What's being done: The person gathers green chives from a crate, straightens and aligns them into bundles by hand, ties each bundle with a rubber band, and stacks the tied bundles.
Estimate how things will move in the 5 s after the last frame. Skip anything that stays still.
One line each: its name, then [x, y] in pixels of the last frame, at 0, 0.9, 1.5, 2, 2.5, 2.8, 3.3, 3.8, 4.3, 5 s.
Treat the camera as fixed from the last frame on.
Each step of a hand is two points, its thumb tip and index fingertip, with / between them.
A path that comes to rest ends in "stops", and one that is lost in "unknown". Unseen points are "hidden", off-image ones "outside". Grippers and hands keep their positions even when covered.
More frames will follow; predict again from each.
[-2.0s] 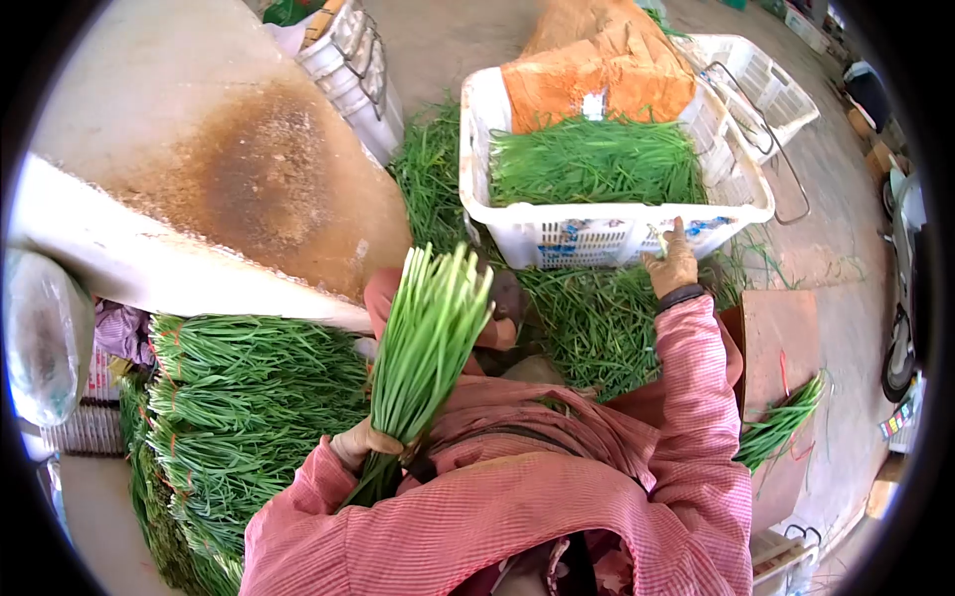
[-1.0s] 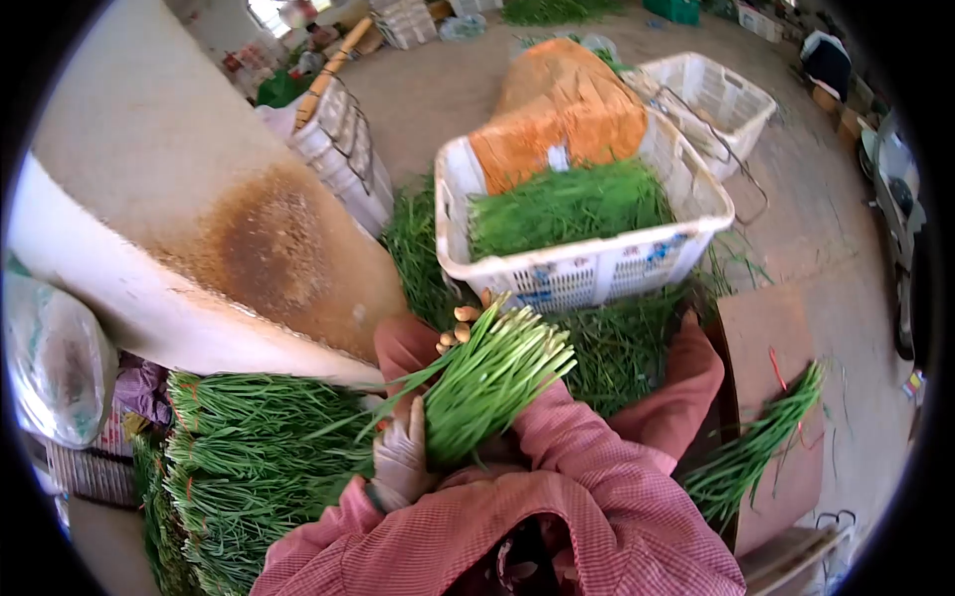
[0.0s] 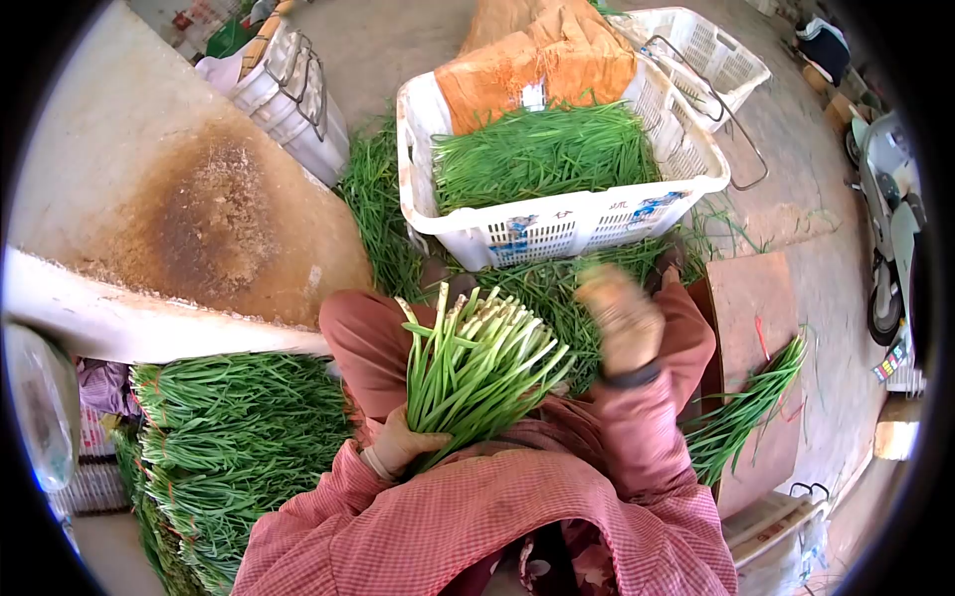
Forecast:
bunch of green chives: [466, 380] [498, 374] [475, 359] [467, 358] [473, 381] [487, 379] [471, 371] [467, 381] [471, 378] [475, 377]
left hand: [450, 440]/[450, 400] [462, 466]/[438, 374] [438, 413]/[466, 379] [428, 395]/[445, 393] [445, 366]/[454, 366] [427, 394]/[437, 394] [409, 389]/[436, 390] [411, 391]/[448, 381] [423, 410]/[458, 388] [427, 417]/[452, 389]
right hand: [595, 303]/[608, 264] [509, 317]/[474, 309] [536, 328]/[530, 310] [479, 332]/[488, 316] [485, 355]/[489, 342] [547, 312]/[519, 273] [599, 367]/[614, 340] [546, 406]/[539, 401] [540, 374]/[554, 342] [642, 287]/[649, 270]

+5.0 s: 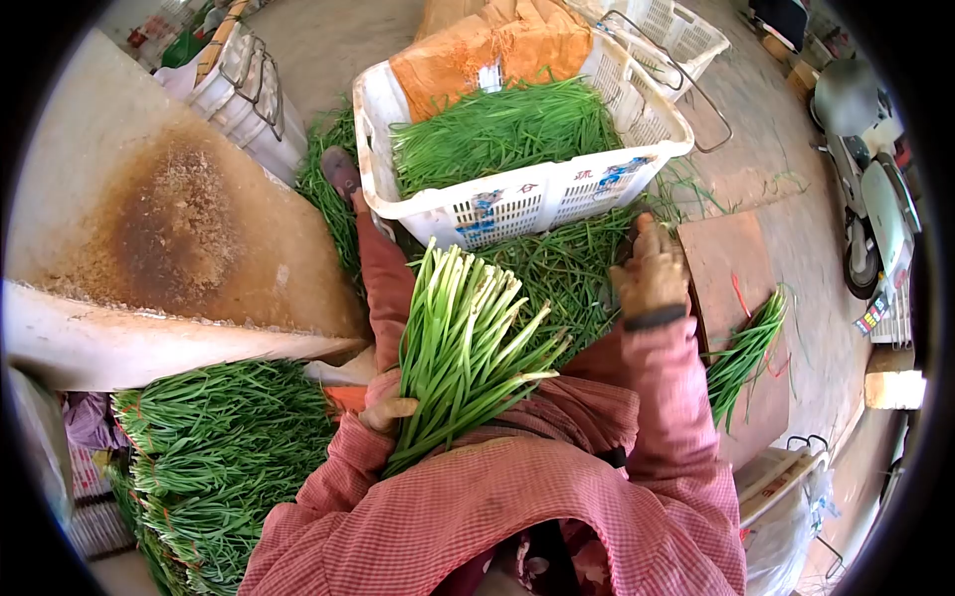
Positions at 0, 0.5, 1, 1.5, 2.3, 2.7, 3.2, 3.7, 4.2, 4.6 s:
bunch of green chives: [455, 358] [458, 361] [460, 360] [463, 355] [475, 357] [468, 347] [501, 343] [496, 342] [500, 342] [455, 333]
left hand: [411, 404]/[433, 374] [438, 435]/[458, 367] [432, 436]/[455, 368] [431, 425]/[451, 364] [438, 437]/[455, 375] [439, 417]/[449, 362] [462, 426]/[486, 381] [482, 418]/[488, 370] [474, 423]/[490, 373] [433, 391]/[457, 355]
right hand: [617, 248]/[622, 231] [478, 291]/[483, 303] [534, 271]/[536, 253] [548, 376]/[546, 345] [577, 349]/[570, 347] [535, 394]/[524, 335] [567, 302]/[514, 282] [518, 281]/[521, 222] [514, 258]/[517, 253] [562, 356]/[537, 334]

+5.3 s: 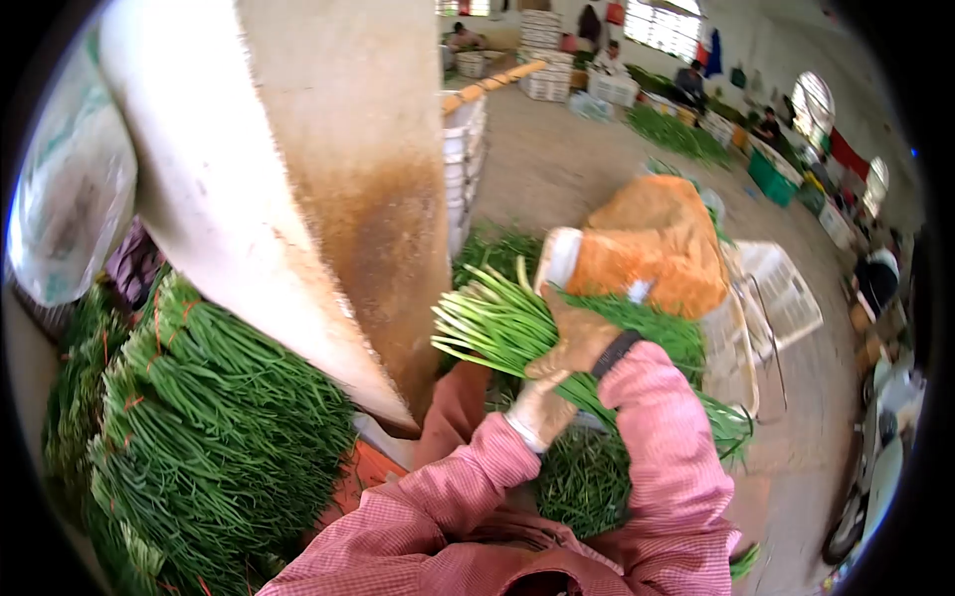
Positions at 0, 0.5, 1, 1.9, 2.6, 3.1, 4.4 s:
bunch of green chives: [549, 350] [558, 356] [617, 450] [549, 515] [574, 499] [575, 505] [749, 589]
left hand: [562, 368]/[574, 350] [576, 413]/[572, 366] [604, 495]/[618, 467] [494, 552]/[524, 531] [516, 541]/[549, 476] [522, 521]/[544, 511] outside/[746, 572]
right hand: [534, 375]/[552, 286] [548, 356]/[563, 322] [650, 407]/[649, 391] [566, 491]/[559, 482] [593, 471]/[571, 456] [723, 442]/[691, 415] [766, 571]/[761, 567]

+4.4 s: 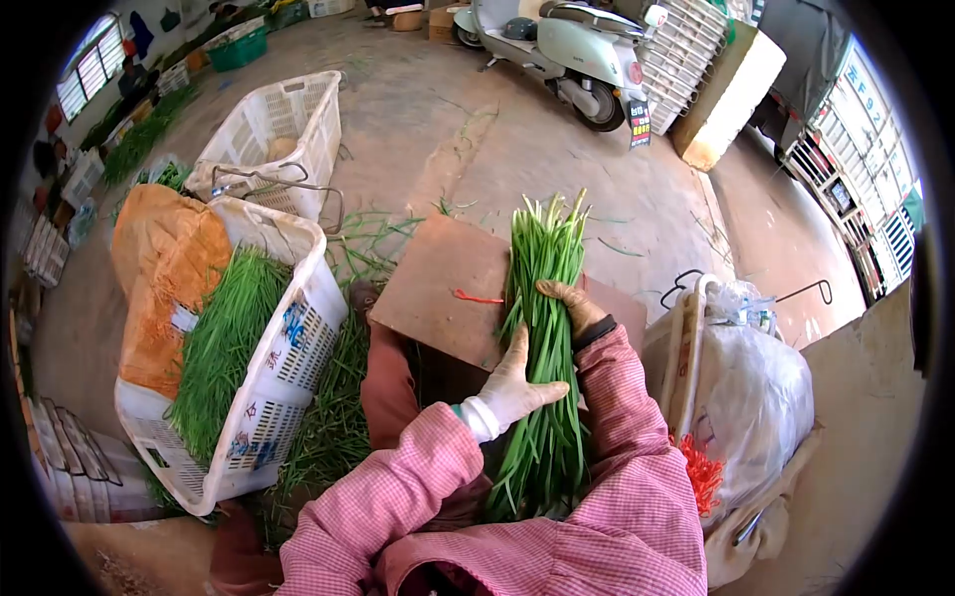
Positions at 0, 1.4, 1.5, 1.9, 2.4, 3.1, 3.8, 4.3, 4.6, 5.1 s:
bunch of green chives: [543, 343] [500, 281] stops
bunch of green chives: hidden [252, 288] [251, 290] [217, 289] [227, 305] [194, 340] [200, 300] [125, 233] [135, 379] [114, 512]
left hand: [562, 386]/[518, 323] [250, 300]/[224, 277] [242, 299]/[222, 280] [210, 300]/[201, 293] [228, 332]/[211, 310] [177, 320]/[188, 307] [188, 388]/[178, 387] [181, 405]/[177, 403] [99, 425]/[74, 403] [117, 515]/[95, 486]
right hand: [540, 285]/[532, 285] [282, 264]/[279, 256] [280, 264]/[279, 259] [223, 293]/[245, 253] [220, 281]/[236, 271] [177, 341]/[167, 299] [197, 271]/[199, 260] [126, 251]/[121, 232] [117, 336]/[110, 312] unknown

